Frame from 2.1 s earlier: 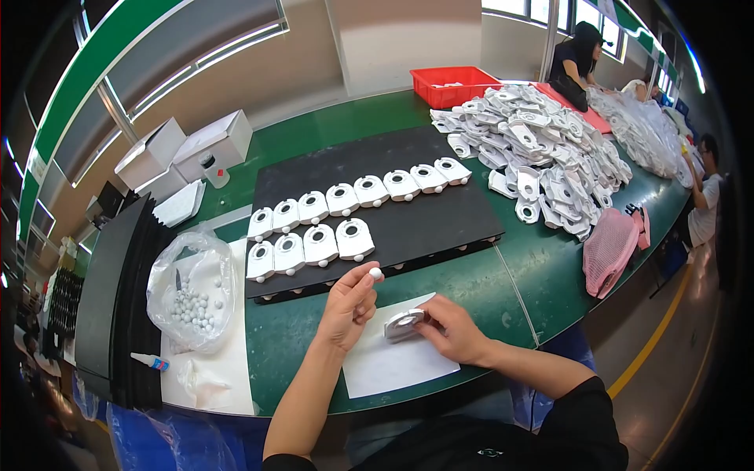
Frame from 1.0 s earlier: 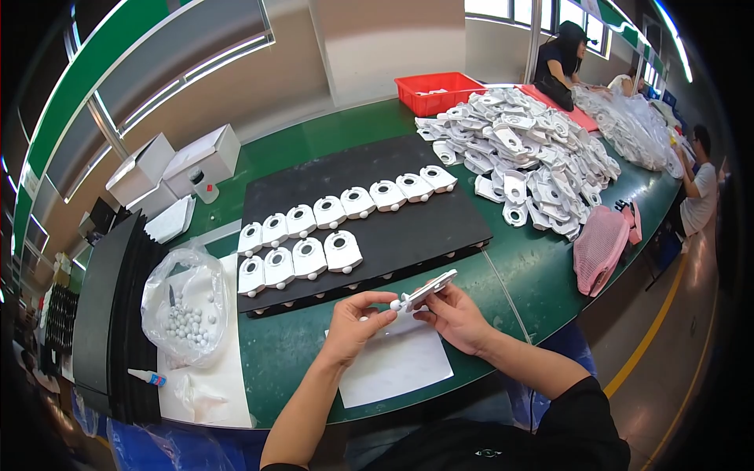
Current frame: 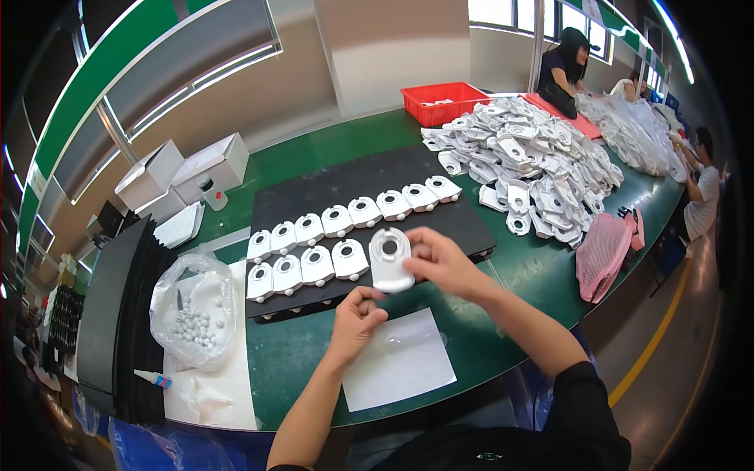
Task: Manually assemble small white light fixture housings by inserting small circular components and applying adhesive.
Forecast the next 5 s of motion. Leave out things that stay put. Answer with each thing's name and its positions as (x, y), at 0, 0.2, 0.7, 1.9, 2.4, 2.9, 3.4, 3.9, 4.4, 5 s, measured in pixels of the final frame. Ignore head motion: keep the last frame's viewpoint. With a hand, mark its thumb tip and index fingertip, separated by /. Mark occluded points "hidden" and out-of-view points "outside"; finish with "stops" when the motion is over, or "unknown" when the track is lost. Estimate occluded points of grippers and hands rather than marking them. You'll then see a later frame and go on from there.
white housing with round hole: hidden hidden (514, 198) (424, 323) (398, 336) (395, 346) (434, 294) (429, 295) (406, 289) (414, 242)
small white ball: hidden hidden (374, 312) (361, 289) (365, 288) (369, 289) (388, 302) (400, 312) (411, 288) (424, 259)
left hand: (391, 308)/(383, 299) (375, 294)/(378, 297) (383, 316)/(383, 296) (356, 288)/(363, 290) (360, 290)/(367, 285) (363, 291)/(369, 282) (387, 308)/(389, 293) (402, 320)/(403, 305) (399, 326)/(396, 304) (364, 301)/(369, 289)
right hand: (409, 265)/(402, 248) (398, 244)/(398, 230) (509, 213)/(516, 183) (442, 322)/(437, 312) (417, 337)/(415, 328) (412, 343)/(407, 337) (439, 298)/(432, 289) (438, 299)/(430, 290) (429, 290)/(420, 282) (432, 226)/(431, 218)

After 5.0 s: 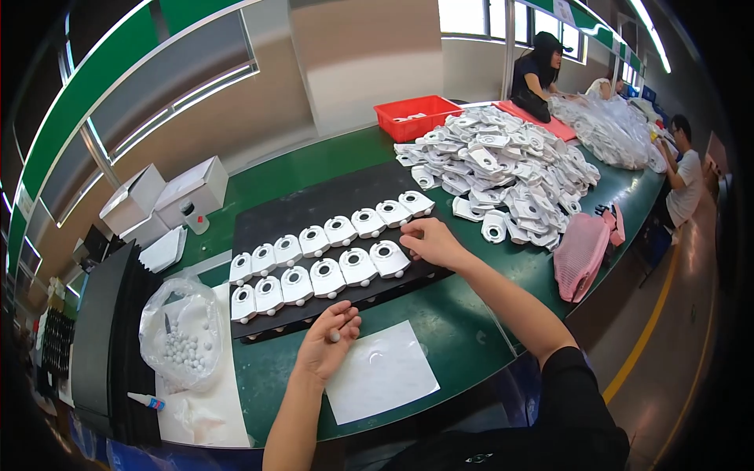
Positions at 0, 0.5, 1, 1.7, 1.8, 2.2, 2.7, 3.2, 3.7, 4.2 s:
white housing with round hole: (494, 227) (492, 243) (485, 313) (375, 351) (376, 351) (374, 358) (406, 316) (404, 337) (410, 300) (408, 307)
small white ball: hidden (346, 319) (339, 312) (339, 307) (339, 307) (340, 305) (355, 310) (365, 318) (371, 323) (380, 328)
left hand: (343, 319)/(347, 306) (349, 320)/(350, 311) (328, 308)/(344, 309) (336, 311)/(336, 305) (336, 311)/(337, 304) (333, 310)/(340, 300) (349, 316)/(354, 303) (362, 324)/(363, 313) (366, 323)/(371, 319) (374, 330)/(377, 325)
right hand: (405, 241)/(405, 234) (499, 262)/(494, 260) (500, 313)/(486, 299) (392, 353)/(391, 347) (391, 356)/(391, 348) (393, 362)/(388, 351) (404, 327)/(401, 321) (415, 335)/(411, 329) (410, 309)/(408, 297) (409, 313)/(408, 306)

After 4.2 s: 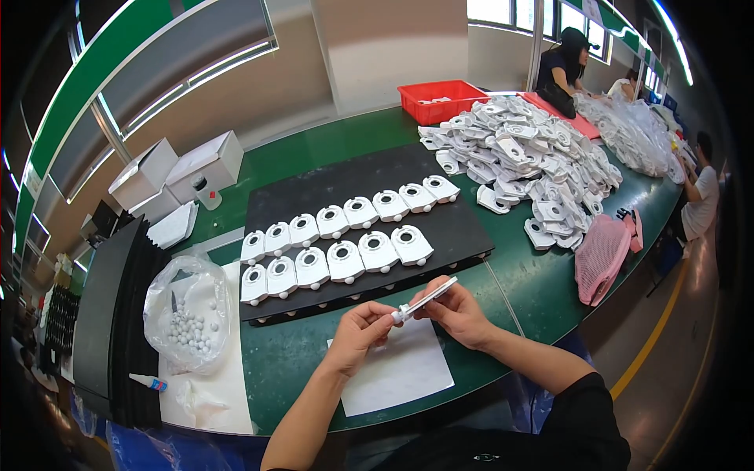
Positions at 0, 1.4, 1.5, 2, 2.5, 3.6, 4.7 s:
white housing with round hole: (429, 297) (442, 237) stops
white housing with round hole: hidden (493, 199) (497, 213) (507, 273) (526, 288) (393, 340) hidden
small white ball: (397, 317) (454, 252) stops
small white ball: hidden hidden hidden hidden hidden (356, 287) (390, 306)
left hand: (392, 318)/(395, 314) (293, 285)/(293, 277) (264, 281)/(259, 274) (219, 309)/(219, 304) (202, 297)/(193, 294) (358, 294)/(355, 281) (389, 317)/(390, 296)
right hand: (429, 304)/(428, 296) (506, 225)/(506, 209) (510, 233)/(510, 217) (509, 280)/(509, 267) (529, 285)/(518, 279) (408, 344)/(407, 334) unknown

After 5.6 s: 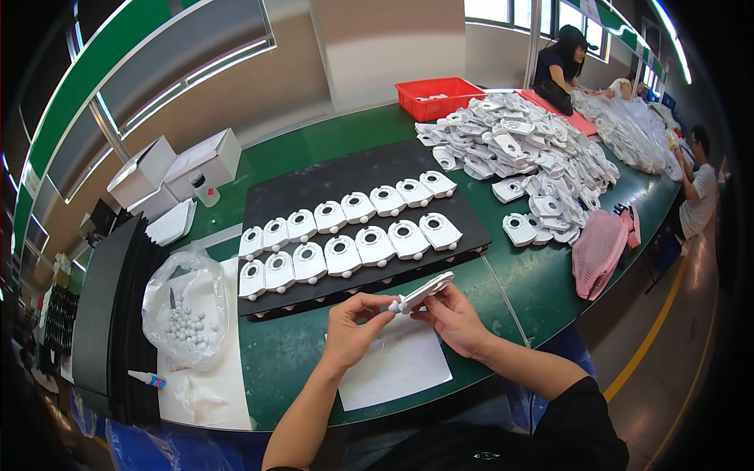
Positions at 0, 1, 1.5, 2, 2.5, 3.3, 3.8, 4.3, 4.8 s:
white housing with round hole: (425, 291) (414, 292) (413, 293) (416, 289) (433, 299) (427, 295) (431, 285) (479, 212) (445, 294)
small white ball: (394, 306) (402, 315) (400, 316) (402, 310) (406, 313) (400, 313) (407, 303) (480, 236) hidden
left hand: (394, 316)/(394, 301) (405, 321)/(399, 312) (405, 327)/(399, 318) (394, 317)/(386, 311) (394, 318)/(391, 307) (393, 314)/(399, 304) (371, 300)/(368, 291) (200, 391)/(207, 390) (458, 339)/(449, 311)
right hand: (429, 298)/(422, 286) (426, 302)/(415, 294) (427, 302)/(414, 296) (428, 301)/(416, 292) (433, 303)/(431, 296) (432, 299)/(429, 291) (435, 292)/(427, 280) (490, 215)/(489, 200) (466, 296)/(455, 271)

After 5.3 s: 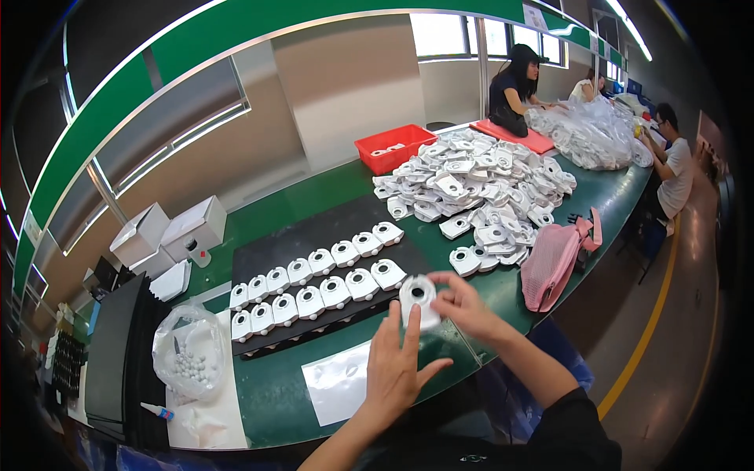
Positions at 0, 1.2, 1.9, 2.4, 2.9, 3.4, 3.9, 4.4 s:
white housing with round hole: (335, 292) (333, 293) (327, 262) (321, 245) stops
white housing with round hole: (360, 284) (361, 285) (352, 253) (346, 237) (348, 240) (343, 239) (338, 234) (338, 234)
white housing with round hole: (388, 274) (384, 274) (371, 244) (367, 232) (369, 236) (363, 231) (358, 226) (358, 226)
white housing with round hole: (418, 301) hidden (393, 228) (384, 223) stops
white housing with round hole: (242, 325) (236, 322) (242, 290) (240, 274) stops
white housing with round hole: (262, 318) (260, 314) (263, 281) (259, 266) stops
white housing with round hole: (284, 310) (281, 306) (281, 273) (279, 259) stops
white housing with round hole: (310, 301) (307, 302) (306, 272) (301, 255) stops
white housing with round hole: (239, 297) (236, 291) (240, 266) (241, 252) stops
white housing with round hole: (257, 288) (254, 284) (257, 258) (257, 244) stops
white housing with round hole: (277, 280) (274, 276) (274, 249) (274, 237) stops
white housing with round hole: (299, 271) (296, 269) (295, 246) (292, 232) stops
white housing with round hole: (322, 261) (318, 259) (314, 237) (310, 223) stops
white housing with round hole: (345, 253) (343, 252) (337, 230) (331, 218) stops
white housing with round hole: (366, 244) (363, 242) (355, 221) (352, 211) (353, 213) (347, 212) stops
white housing with round hole: (388, 233) (384, 230) (374, 210) (368, 202) stops
small white ball: (341, 306) (341, 308) (335, 275) hidden hidden hidden hidden hidden
left hand: (437, 354)/(420, 317) (283, 328)/(263, 286) (284, 296)/(271, 263) (277, 257)/(270, 240) (336, 229)/(331, 218) (339, 235)/(339, 223) (336, 236)/(330, 226) (325, 234)/(316, 227)
right hand: (433, 302)/(429, 280) (380, 303)/(362, 250) (362, 267)/(353, 229) (363, 212)/(364, 201) (370, 213)/(370, 209) (360, 217)/(359, 211) (355, 215)/(358, 208) (370, 211)/(373, 206)

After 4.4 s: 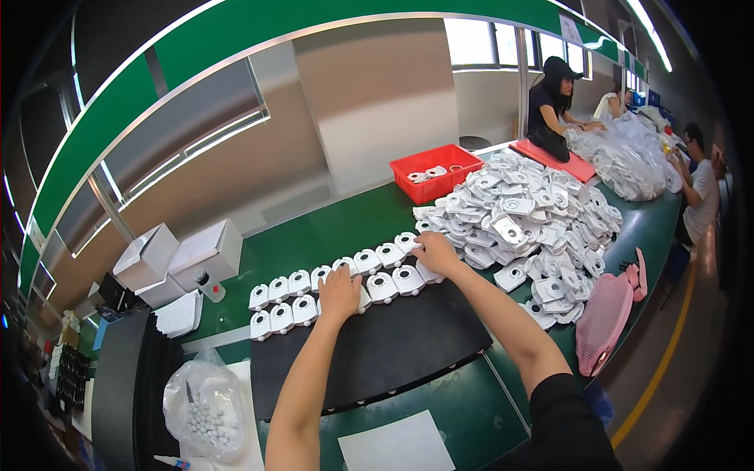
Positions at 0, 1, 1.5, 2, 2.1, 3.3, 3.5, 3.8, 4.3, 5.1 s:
white housing with round hole: hidden hidden hidden hidden hidden (528, 263) (530, 300) (508, 342) (510, 340) (515, 332)
left hand: (360, 281)/(348, 271) (460, 431)/(483, 418) unknown
right hand: (411, 254)/(414, 247) (407, 259)/(410, 240) (522, 325)/(539, 285) (500, 303)/(523, 274) (494, 303)/(514, 273) (528, 271)/(523, 252) (532, 304)/(528, 284) (507, 343)/(501, 322) (508, 343)/(503, 321) (511, 336)/(516, 326)

